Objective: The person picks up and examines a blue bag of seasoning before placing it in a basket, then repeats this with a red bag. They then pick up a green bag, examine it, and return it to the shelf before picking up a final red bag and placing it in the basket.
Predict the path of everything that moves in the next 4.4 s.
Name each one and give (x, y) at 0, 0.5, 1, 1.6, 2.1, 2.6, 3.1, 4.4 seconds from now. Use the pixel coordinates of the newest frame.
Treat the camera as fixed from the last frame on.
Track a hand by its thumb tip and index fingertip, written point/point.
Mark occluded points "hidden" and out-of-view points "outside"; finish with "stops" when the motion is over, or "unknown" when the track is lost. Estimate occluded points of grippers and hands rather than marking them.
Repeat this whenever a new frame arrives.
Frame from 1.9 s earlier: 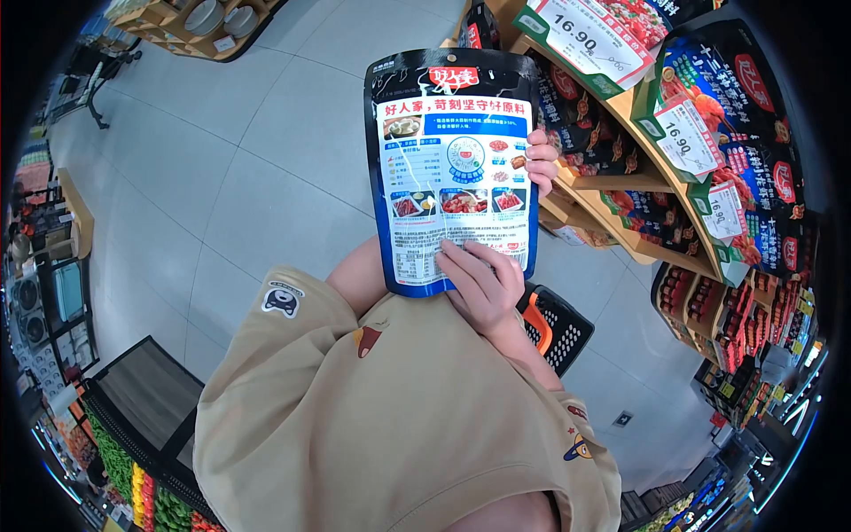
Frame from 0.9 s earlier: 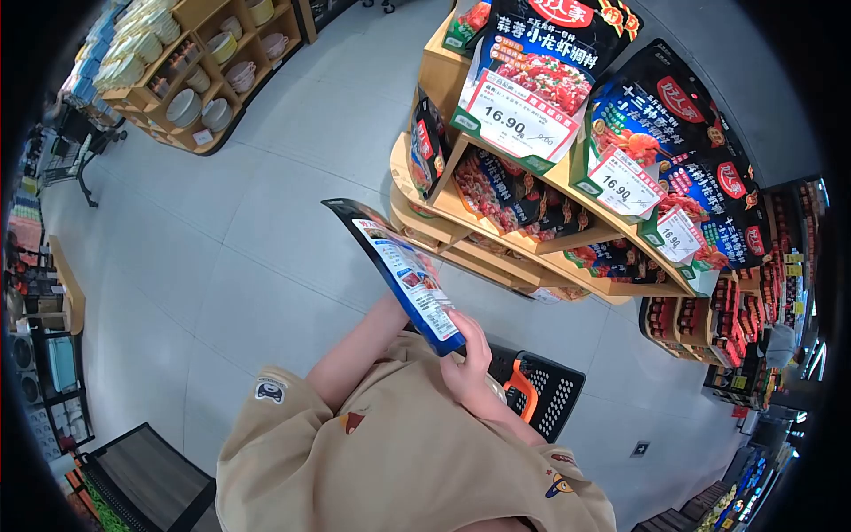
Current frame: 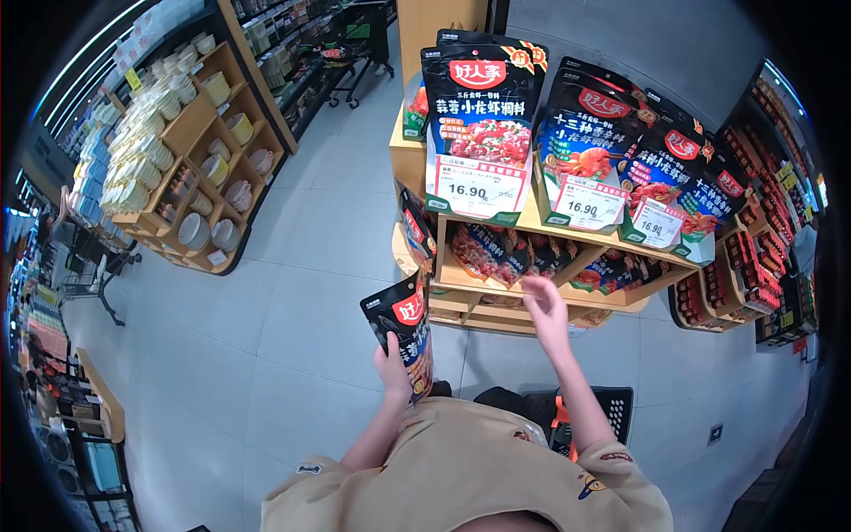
black and blue garlic crayfish seasoning bag: (406, 335) (376, 365) (360, 378) (376, 380) (381, 361) (485, 342) (502, 337) (522, 299)
black and blue garlic crayfish seasoning bag: (481, 117) (480, 115) (479, 123) (478, 96) (547, 95) (604, 284) (605, 298) (481, 347)
left hand: (391, 334)/(405, 335) (360, 357)/(372, 357) (345, 368)/(359, 366) (357, 365)/(370, 362) (360, 355)/(371, 350) (391, 338)/(400, 329) (403, 334)/(411, 328) (435, 327)/(445, 335)
right hand: (527, 297)/(526, 281) (508, 128)/(541, 108) (500, 125)/(512, 118) (509, 99)/(512, 93) (596, 104)/(594, 90) (581, 246)/(576, 262) (588, 263)/(581, 278) (517, 322)/(511, 318)

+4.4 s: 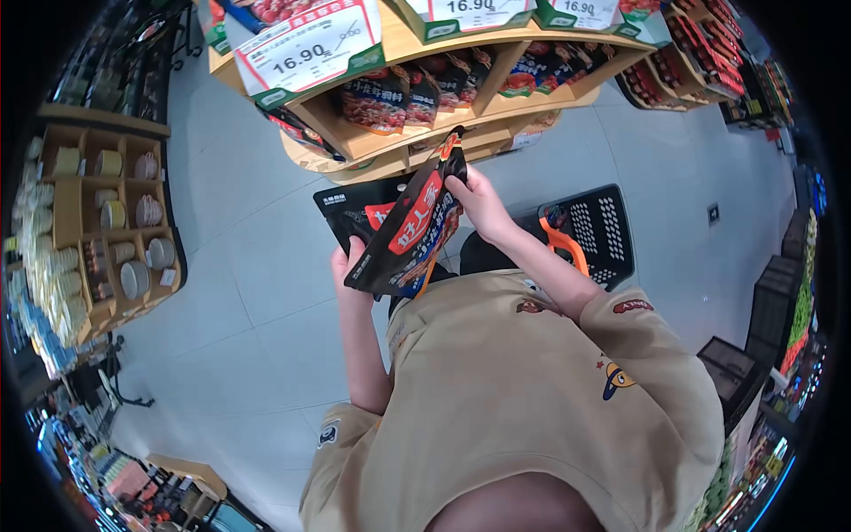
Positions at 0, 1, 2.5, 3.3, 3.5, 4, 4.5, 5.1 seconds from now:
black and blue garlic crayfish seasoning bag: (362, 219) (719, 221) (593, 223) (610, 217) (610, 217) hidden hidden hidden
black and blue garlic crayfish seasoning bag: (415, 229) (646, 220) (566, 227) (582, 223) (582, 223) hidden hidden hidden
blue and green thirteen-spice seasoning bag: hidden hidden (548, 229) (547, 231) (563, 225) (631, 222) (663, 203) (614, 168)
black shopping basket with orange handle: (585, 239) (585, 239) (599, 219) (602, 211) (614, 209) (625, 233) stops
left hand: (350, 233)/(367, 235) (622, 238)/(630, 235) (597, 259)/(595, 257) (597, 260)/(594, 256) (598, 258)/(596, 255) (602, 236)/(602, 220) (626, 237)/(632, 217) (582, 166)/(583, 165)
right hand: (445, 176)/(436, 175) (651, 267)/(656, 246) (577, 229)/(577, 233) (548, 239)/(547, 238) (573, 227)/(571, 227) (660, 215)/(653, 210) (690, 188)/(676, 181) (649, 158)/(629, 161)

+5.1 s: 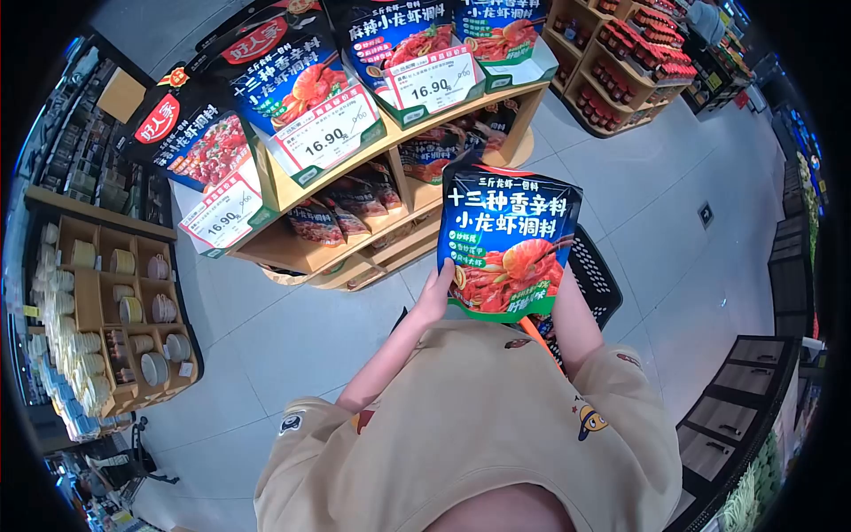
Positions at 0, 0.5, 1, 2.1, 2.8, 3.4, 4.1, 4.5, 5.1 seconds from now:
blue and green thirteen-spice seasoning bag: (507, 239) (449, 195) (450, 198) (488, 228) (536, 20) (523, 2) (521, 57) stops
black shopping basket with orange handle: (585, 282) (585, 282) (585, 282) (585, 282) (585, 282) (585, 282) (585, 282) (585, 282) (592, 260)
left hand: (449, 258)/(465, 251) (407, 245)/(420, 229) (404, 249)/(422, 237) (439, 273)/(440, 259) (466, 35)/(453, 45) (479, 7)/(465, 21) (463, 19)/(462, 16) (507, 230)/(510, 227) (550, 323)/(549, 321)
right hand: (548, 212)/(525, 225) (498, 247)/(490, 215) (485, 262)/(482, 227) (504, 238)/(499, 231) (575, 42)/(565, 41) (552, 7)/(568, 22) (571, 38)/(569, 38) (594, 170)/(587, 165) (557, 324)/(552, 324)

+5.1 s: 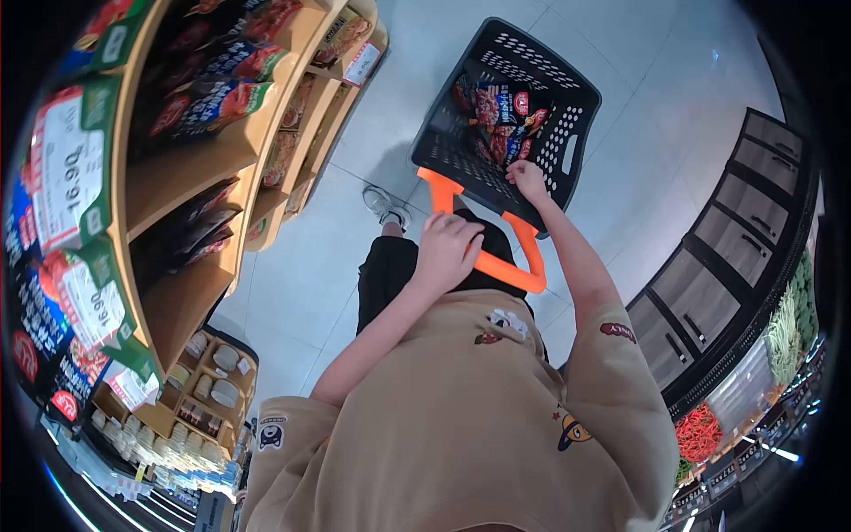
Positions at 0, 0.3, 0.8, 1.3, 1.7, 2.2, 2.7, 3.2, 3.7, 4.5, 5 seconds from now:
blue and green thirteen-spice seasoning bag: (481, 141) (481, 141) (476, 132) (481, 123) (476, 179) (371, 252) (284, 223) (294, 232) (312, 226) (348, 220) (361, 237)
black shopping basket with orange handle: (508, 122) (502, 118) (495, 130) (507, 123) (518, 97) stops
left hand: (477, 238)/(476, 232) (464, 242)/(468, 235) (470, 237)/(465, 238) (466, 238)/(461, 239) (395, 242)/(379, 207) (289, 299)/(316, 296) (242, 280)/(262, 266) (254, 285)/(276, 276) (271, 281)/(293, 271) (316, 275)/(330, 267) (357, 289)/(354, 281)
right hand: (515, 171)/(509, 170) (495, 143)/(495, 143) (471, 112)/(475, 115) (489, 140)/(494, 139) (561, 212)/(537, 178) (483, 113)/(394, 108) (341, 290)/(333, 249) (350, 290)/(339, 250) (366, 286)/(359, 250) (400, 281)/(391, 251) (420, 290)/(409, 253)

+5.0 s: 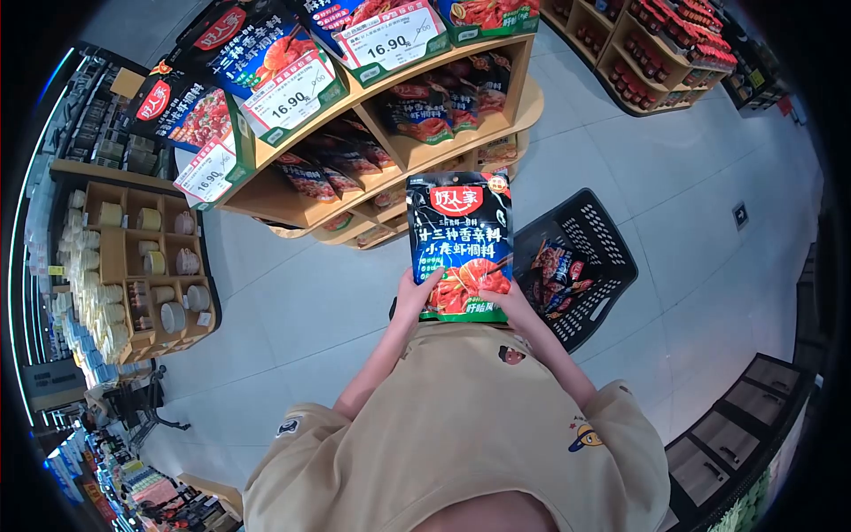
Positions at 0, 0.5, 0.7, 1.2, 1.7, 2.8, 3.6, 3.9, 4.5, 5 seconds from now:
blue and green thirteen-spice seasoning bag: (460, 247) (399, 269) (327, 295) (267, 329) (265, 332) (268, 338) (260, 323) (271, 324) (367, 279) (362, 215)
left hand: (438, 269)/(434, 269) (390, 295)/(382, 288) (327, 319)/(324, 309) (272, 348)/(273, 339) (270, 348)/(270, 340) (269, 347)/(277, 344) (261, 352)/(274, 349) (268, 350)/(280, 347) (312, 312)/(323, 311) (330, 260)/(329, 250)
right hand: (480, 294)/(483, 274) (429, 309)/(432, 290) (361, 330)/(366, 311) (301, 360)/(307, 342) (298, 361)/(304, 345) (297, 369)/(303, 353) (296, 356)/(305, 339) (304, 359)/(313, 341) (385, 327)/(397, 307) (417, 268)/(423, 243)

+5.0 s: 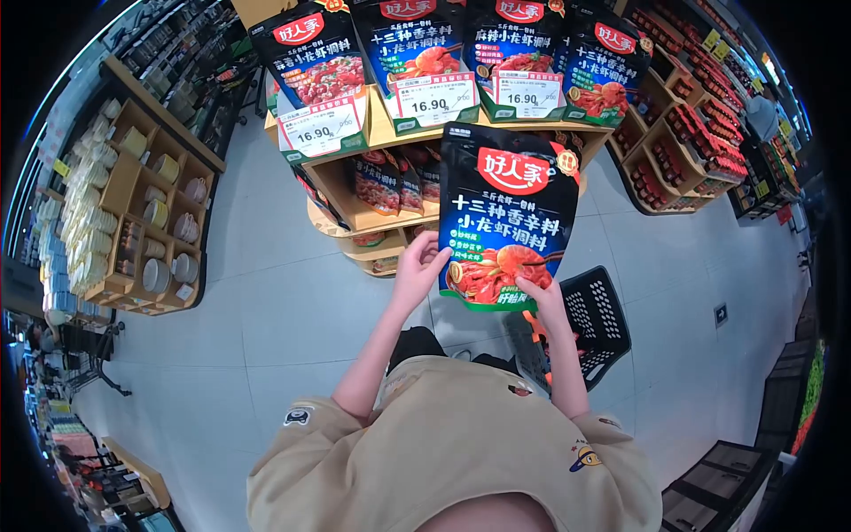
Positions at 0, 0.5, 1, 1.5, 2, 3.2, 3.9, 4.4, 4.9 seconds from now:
blue and green thirteen-spice seasoning bag: (507, 218) (454, 66) (424, 27) (432, 57) (537, 52) stops
black shopping basket with orange handle: (578, 330) (578, 330) (578, 330) (578, 330) (578, 330) (564, 336) (547, 334) (552, 330) (566, 325)
black and red crayfish seasoning bag: hidden hidden hidden hidden hidden (600, 333) (564, 335) (580, 324) (639, 277)
left hand: (450, 251)/(448, 242) (395, 104)/(387, 99) (363, 41)/(366, 33) (375, 65)/(366, 72) (358, 62)/(343, 42) (543, 314)/(544, 311) (541, 329)/(543, 326) (558, 332)/(556, 332) (605, 273)/(594, 275)
right hand: (517, 281)/(520, 263) (496, 110)/(501, 94) (450, 38)/(465, 29) (454, 63)/(461, 60) (488, 58)/(501, 44) (570, 373)/(565, 382) (580, 387)/(572, 393) (590, 385)/(580, 387) (589, 379)/(589, 379)

